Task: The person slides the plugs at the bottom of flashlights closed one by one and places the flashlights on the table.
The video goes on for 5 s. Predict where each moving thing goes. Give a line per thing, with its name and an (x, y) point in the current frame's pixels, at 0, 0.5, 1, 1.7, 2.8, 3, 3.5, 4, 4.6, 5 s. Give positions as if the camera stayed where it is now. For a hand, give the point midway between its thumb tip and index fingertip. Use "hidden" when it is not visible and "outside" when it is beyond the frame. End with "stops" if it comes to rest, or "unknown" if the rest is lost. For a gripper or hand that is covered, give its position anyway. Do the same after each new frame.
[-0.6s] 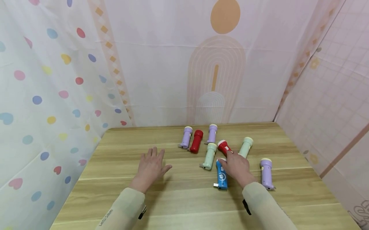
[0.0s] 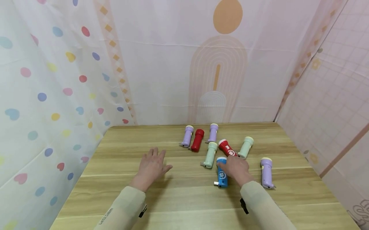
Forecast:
blue flashlight: (222, 172) (222, 172) (222, 173) (225, 169) (216, 163) (214, 163) (212, 161) (209, 162) (205, 162) (206, 161)
left hand: (160, 158) (161, 162) (161, 164) (161, 167) (169, 166) (171, 167) (174, 167) (176, 168) (180, 168) (180, 169)
right hand: (215, 165) (214, 169) (214, 170) (215, 169) (206, 161) (204, 161) (201, 159) (198, 160) stops

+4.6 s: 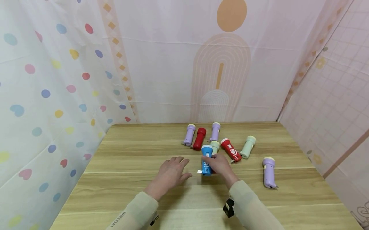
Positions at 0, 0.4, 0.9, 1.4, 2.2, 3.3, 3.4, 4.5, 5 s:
left hand: (181, 167) (182, 167) (185, 168) (188, 168) stops

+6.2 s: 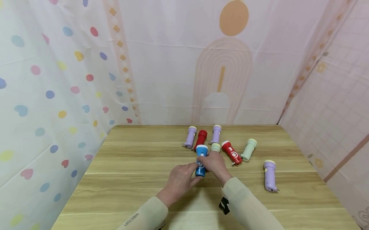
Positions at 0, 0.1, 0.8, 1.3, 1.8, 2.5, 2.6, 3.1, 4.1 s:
blue flashlight: (201, 161) (201, 161) (195, 163) (191, 164) (183, 167) (165, 175) (162, 176) (149, 178) (152, 178)
left hand: (192, 171) (191, 171) (183, 173) (165, 169) (144, 170) (128, 175) (126, 176) (122, 182) (127, 179)
right hand: (192, 158) (192, 158) (186, 160) (182, 161) (173, 165) (156, 172) (152, 173) (141, 175) (146, 173)

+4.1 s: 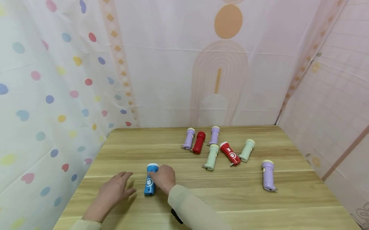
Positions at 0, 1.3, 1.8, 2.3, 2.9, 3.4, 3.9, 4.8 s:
left hand: (126, 181) (139, 176) (139, 176) (138, 175) (137, 175) (139, 174) (139, 173) (145, 174)
right hand: (145, 175) (183, 155) (209, 148) (242, 151) (262, 166) (256, 170) (255, 173) (256, 174)

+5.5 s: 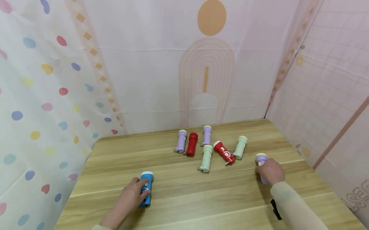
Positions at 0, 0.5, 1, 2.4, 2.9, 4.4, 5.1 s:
purple flashlight: (263, 169) (262, 166) (259, 165) (231, 150) (219, 155) (206, 159) (196, 163)
left hand: (142, 185) (141, 184) (140, 185) (139, 184) (138, 184) (145, 179) (166, 179)
right hand: (252, 169) (251, 166) (249, 164) (221, 148) (208, 153) (197, 156) (187, 161)

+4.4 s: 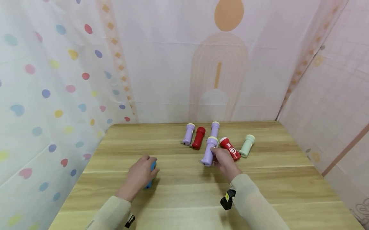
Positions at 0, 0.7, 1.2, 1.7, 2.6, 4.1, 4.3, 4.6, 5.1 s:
purple flashlight: (210, 151) (199, 154) (195, 156) (193, 159) (193, 160) (190, 161) (190, 162) (187, 164) (183, 166)
left hand: (150, 165) (170, 166) (183, 166) (182, 169) (182, 170) (180, 173) (179, 174) (176, 176) (172, 177)
right hand: (201, 149) (192, 152) (187, 155) (182, 156) (183, 158) (180, 160) (179, 160) (177, 163) (174, 165)

